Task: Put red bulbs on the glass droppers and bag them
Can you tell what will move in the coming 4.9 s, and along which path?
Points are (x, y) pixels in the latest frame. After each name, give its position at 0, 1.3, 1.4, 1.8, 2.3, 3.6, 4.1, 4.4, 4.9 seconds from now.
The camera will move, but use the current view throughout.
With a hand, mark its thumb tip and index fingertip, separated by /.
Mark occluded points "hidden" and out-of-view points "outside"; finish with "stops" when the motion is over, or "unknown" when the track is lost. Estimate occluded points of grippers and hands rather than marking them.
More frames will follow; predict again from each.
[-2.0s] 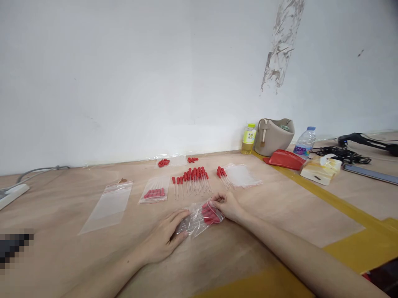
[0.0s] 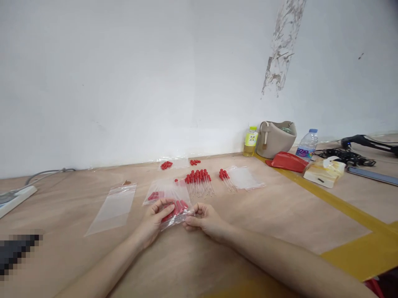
clear zip bag of droppers: (175, 207) (146, 196) stops
clear zip bag: (114, 209) (110, 199) (110, 199) (194, 220) (198, 222) (202, 221) (200, 220) (202, 217) (205, 217)
glass dropper with red bulb: hidden (227, 178) (225, 176) (237, 183) (229, 200) (213, 215) (207, 220) (207, 221) (208, 227)
right hand: (187, 218)/(194, 214) (224, 177)/(225, 179) (225, 175)/(227, 180) (235, 184)/(241, 172) (229, 194)/(237, 189) (221, 216)/(223, 209) (222, 214)/(219, 222) (216, 216)/(215, 218) (228, 194)/(230, 194)

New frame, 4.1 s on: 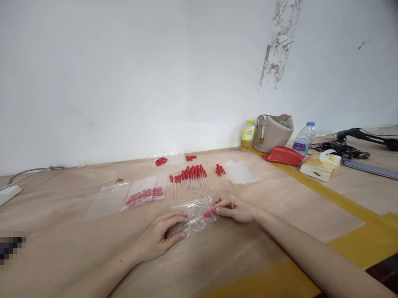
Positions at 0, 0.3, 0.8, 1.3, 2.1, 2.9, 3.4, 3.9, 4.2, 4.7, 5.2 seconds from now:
glass dropper with red bulb: hidden hidden hidden (224, 173) (225, 193) (206, 211) (202, 219) stops
glass dropper with red bulb: hidden hidden hidden hidden hidden hidden hidden (222, 175) (221, 172) (229, 190) (214, 204)
right hand: (217, 211)/(214, 219) (211, 213)/(210, 215) (224, 189)/(225, 189) (221, 174)/(223, 171) (225, 188)/(231, 179) (216, 209)/(215, 206) (221, 198)/(218, 199) (219, 176)/(220, 174) (219, 174)/(219, 170) (226, 188)/(235, 175) (220, 202)/(221, 200)

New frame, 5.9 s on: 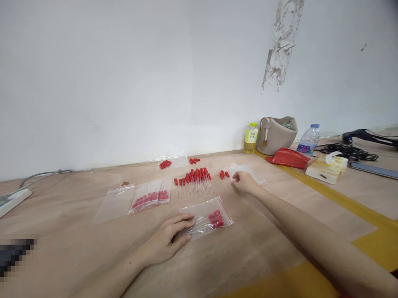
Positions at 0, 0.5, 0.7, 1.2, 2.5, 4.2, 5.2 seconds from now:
clear zip bag: (205, 218) (205, 218) (205, 218) (205, 217) (205, 218) (206, 219) (166, 220)
glass dropper with red bulb: (231, 180) (235, 178) (233, 190) (214, 209) (199, 212) (206, 217) hidden
left hand: (188, 237)/(197, 222) (188, 236)/(198, 222) (188, 236)/(197, 222) (189, 236)/(197, 216) (189, 237)/(198, 222) (189, 237)/(198, 220) (161, 207)/(169, 202)
right hand: (234, 183)/(233, 179) (233, 177)/(236, 165) (233, 187)/(238, 176) (221, 206)/(221, 207) (224, 179)/(224, 175) unknown

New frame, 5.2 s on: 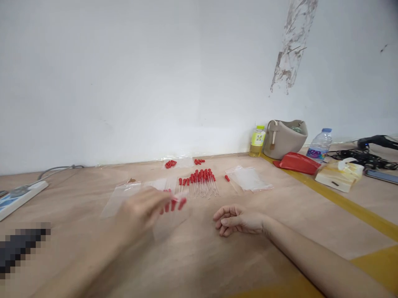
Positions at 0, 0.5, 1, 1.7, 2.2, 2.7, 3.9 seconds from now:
clear zip bag: (170, 217) (158, 190) stops
clear zip bag: (119, 198) (119, 198) (155, 209) (214, 228) (212, 222) (215, 219) (213, 217)
glass dropper with red bulb: (231, 184) (231, 184) (231, 184) (233, 178) (243, 192) (229, 208) (214, 217)
left hand: (166, 204)/(173, 200) (156, 191)/(162, 190) unknown
right hand: (224, 224)/(217, 220) (229, 216)/(222, 212) (233, 194)/(233, 195) (235, 182)/(234, 172) (241, 190)/(249, 178) (236, 201)/(238, 199) (212, 179)/(216, 175)

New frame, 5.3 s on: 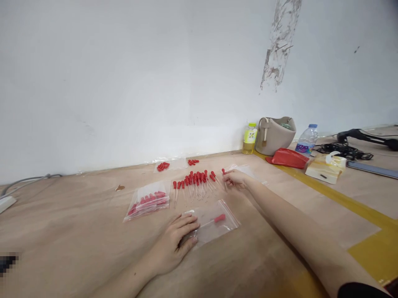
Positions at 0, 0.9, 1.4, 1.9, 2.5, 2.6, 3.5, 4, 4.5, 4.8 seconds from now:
glass dropper with red bulb: (225, 180) (242, 194) (228, 211) (217, 218) (214, 220) (214, 220) (214, 220) (214, 220) (213, 222) (214, 224)
glass dropper with red bulb: (217, 180) (217, 180) (217, 180) (217, 180) (217, 180) (229, 178) (254, 195) (234, 207) (223, 214) (216, 219)
left hand: (196, 239)/(202, 224) (196, 239)/(203, 225) (195, 239)/(200, 216) (195, 240)/(200, 216) (196, 241)/(204, 225) (196, 241)/(204, 226) unknown
right hand: (222, 181)/(223, 176) (241, 187)/(245, 178) (235, 211)/(233, 208) (226, 214)/(228, 213) (227, 180)/(226, 176) (224, 178)/(224, 173) (245, 188)/(251, 183) (233, 202)/(236, 200) (226, 213)/(223, 210) (220, 210)/(225, 209)

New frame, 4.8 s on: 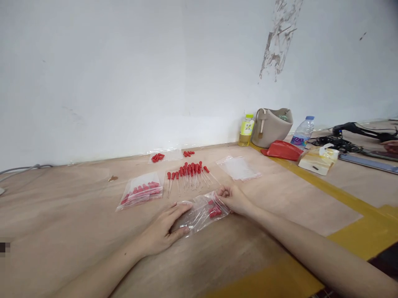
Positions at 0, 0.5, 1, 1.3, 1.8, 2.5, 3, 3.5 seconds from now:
glass dropper with red bulb: (210, 174) (210, 174) (209, 173) (216, 169) (231, 185) (213, 200) (216, 203) (204, 205)
right hand: (213, 200)/(217, 199) (221, 209)/(218, 206) (209, 172)/(211, 166) (215, 171)/(215, 163) (233, 179)/(237, 173) (221, 202)/(217, 196) (224, 205)/(222, 202) (215, 196)/(217, 205)

